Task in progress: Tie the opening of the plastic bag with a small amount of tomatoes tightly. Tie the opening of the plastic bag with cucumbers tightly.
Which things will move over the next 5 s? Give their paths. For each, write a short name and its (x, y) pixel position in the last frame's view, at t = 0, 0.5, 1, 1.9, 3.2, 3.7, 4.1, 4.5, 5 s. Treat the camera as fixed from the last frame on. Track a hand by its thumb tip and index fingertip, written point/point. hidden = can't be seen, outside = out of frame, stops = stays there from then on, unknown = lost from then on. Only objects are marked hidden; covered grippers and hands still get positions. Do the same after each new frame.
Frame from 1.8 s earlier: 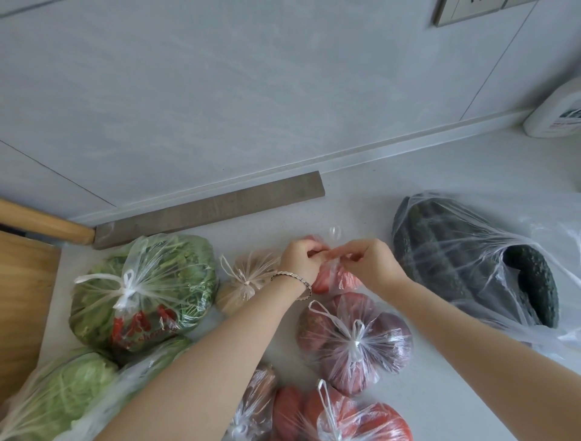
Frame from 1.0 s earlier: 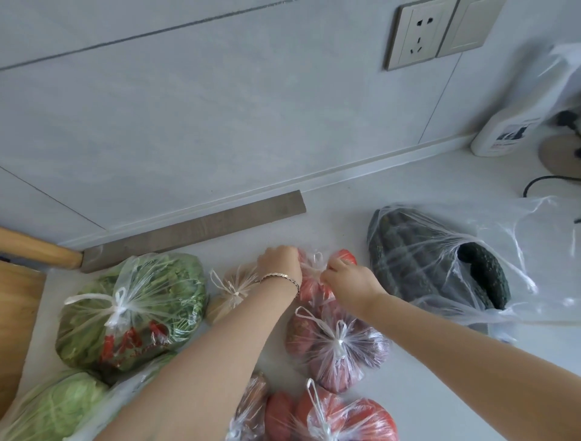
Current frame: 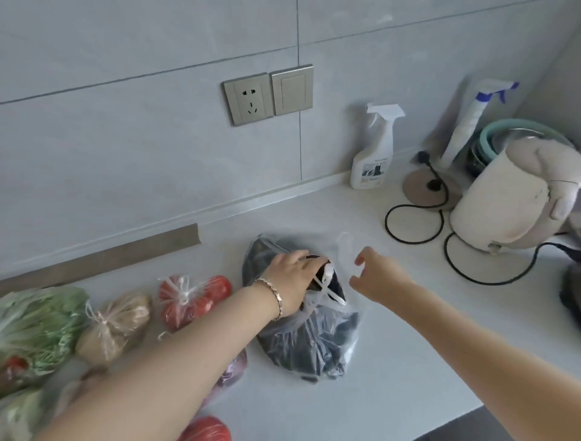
bag of cucumbers: (304, 309) (301, 310) (320, 310) (350, 339) (349, 340) (346, 338) (338, 332) (344, 332) (344, 338)
left hand: (300, 287)/(323, 255) (289, 262)/(258, 268) (290, 199)/(276, 219) (330, 269)/(344, 257) (345, 271)/(339, 283) (343, 276)/(342, 292) (290, 306)/(269, 317) (289, 284)/(283, 306) (307, 292)/(319, 294)
right hand: (354, 279)/(356, 268) (335, 306)/(321, 316) (404, 233)/(408, 227) (349, 258)/(345, 253) (354, 307)/(344, 293) (371, 261)/(363, 282) (393, 309)/(410, 316) (395, 271)/(391, 282) (368, 290)/(357, 289)

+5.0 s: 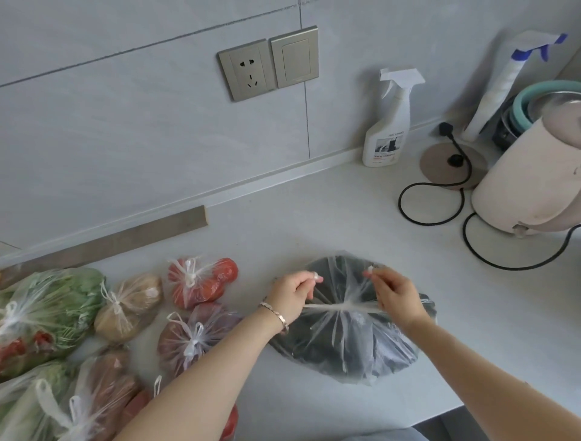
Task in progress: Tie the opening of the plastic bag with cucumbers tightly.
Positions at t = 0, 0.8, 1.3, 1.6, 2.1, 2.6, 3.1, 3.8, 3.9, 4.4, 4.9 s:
left hand: (310, 276)/(322, 278) (340, 260)/(344, 267) (329, 250)/(337, 251) (355, 263)/(353, 260) (331, 291)/(327, 299) (337, 292)/(331, 296) (335, 294)/(332, 296) (332, 291)/(334, 294) (330, 292)/(331, 300) (330, 290)/(329, 292) (330, 292)/(331, 295)
right hand: (374, 275)/(362, 274) (340, 284)/(334, 294) (340, 282)/(341, 298) (323, 296)/(343, 316) (343, 279)/(340, 296) (335, 292)/(332, 279) (331, 295)/(330, 295) (344, 311)/(329, 305) (342, 310)/(326, 302) (337, 299)/(330, 296) (336, 305)/(332, 303)

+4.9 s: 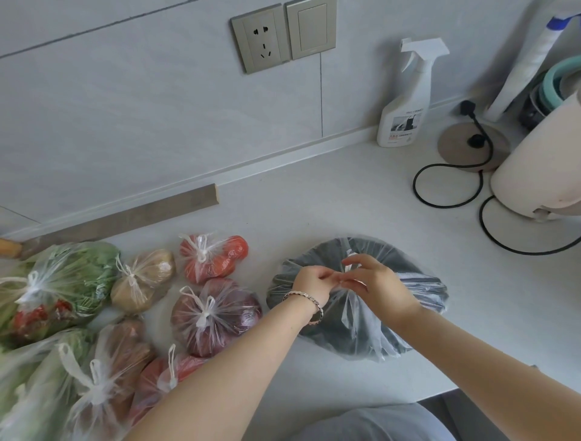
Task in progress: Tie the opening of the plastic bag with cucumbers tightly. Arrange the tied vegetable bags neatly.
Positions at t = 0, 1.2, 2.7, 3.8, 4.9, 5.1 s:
bag of cucumbers: (358, 298) (265, 296) stops
bag of greens and red chilies: (59, 291) (59, 291) outside outside outside outside
small bag of potatoes: (143, 280) (143, 280) (104, 288) (51, 249) stops
bag of cabbages: (20, 373) (20, 373) (20, 373) (20, 373) outside outside
left hand: (340, 271)/(341, 274) (172, 292)/(179, 299) outside outside outside outside
right hand: (346, 284)/(341, 281) (197, 275)/(198, 275) (96, 281)/(110, 277) outside outside/(40, 372) outside/(15, 385)

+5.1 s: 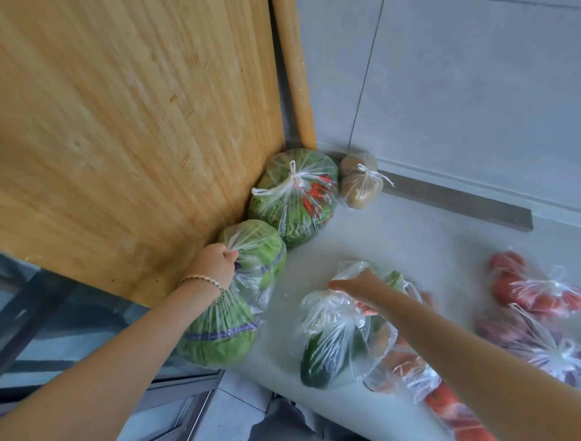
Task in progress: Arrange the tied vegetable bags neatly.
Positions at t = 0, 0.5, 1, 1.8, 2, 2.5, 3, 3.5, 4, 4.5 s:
bag of red onions: (532, 343) (532, 343) (532, 343) (532, 343) (532, 343) (532, 343) (532, 343) (532, 343) (524, 347) (549, 306)
large bag of tomatoes: (457, 414) (457, 414) (457, 414) (457, 414) (457, 414) (457, 414) (457, 414) (457, 414) (501, 432) (449, 345)
bag of cabbages: (232, 293) (229, 281) stops
bag of pale green squash: (327, 314) (327, 314) (332, 278) (332, 232) (335, 235) (330, 232) stops
bag of long dark green gourds: (345, 336) (345, 336) (349, 319) (371, 254) stops
bag of sweet potatoes: (404, 359) (404, 359) (404, 359) (404, 359) (394, 313) (367, 350) (320, 332) (302, 318) stops
left hand: (231, 246)/(228, 265) (367, 303)/(332, 252) (339, 257)/(335, 256) (339, 209)/(330, 210) (343, 229)/(325, 220) (324, 303)/(320, 296) (309, 294)/(305, 286) (463, 347)/(459, 317) outside/(518, 435) (497, 312)/(484, 305)
right hand: (325, 287)/(347, 288) (398, 315)/(432, 299) (364, 299)/(368, 297) (396, 252)/(402, 239) (402, 288)/(433, 274) (382, 335)/(385, 344) (300, 305)/(299, 326) (548, 340)/(541, 329) (554, 362)/(546, 349) (580, 284)/outside

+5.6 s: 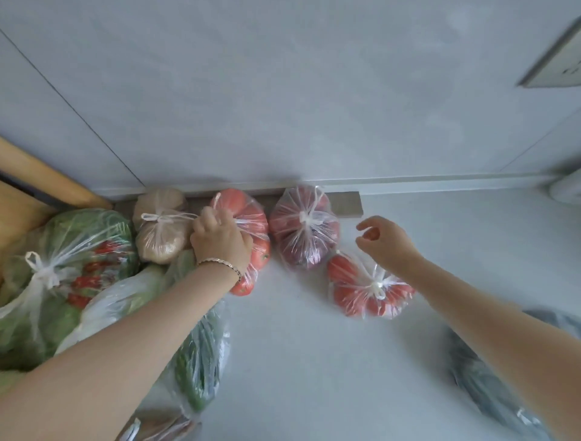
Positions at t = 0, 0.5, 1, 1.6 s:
small bag of tomatoes: (368, 287) (368, 288) (310, 311) (275, 317)
bag of cucumbers: (513, 373) (563, 390) (555, 395) outside
bag of long dark green gourds: (200, 341) (200, 341) (200, 341) (192, 324)
left hand: (240, 235)/(226, 221) (371, 299)/(375, 276) (302, 312)/(309, 291) (223, 393)/(225, 349)
right hand: (360, 238)/(355, 228) (566, 390)/(551, 324) (540, 373)/(539, 375) outside

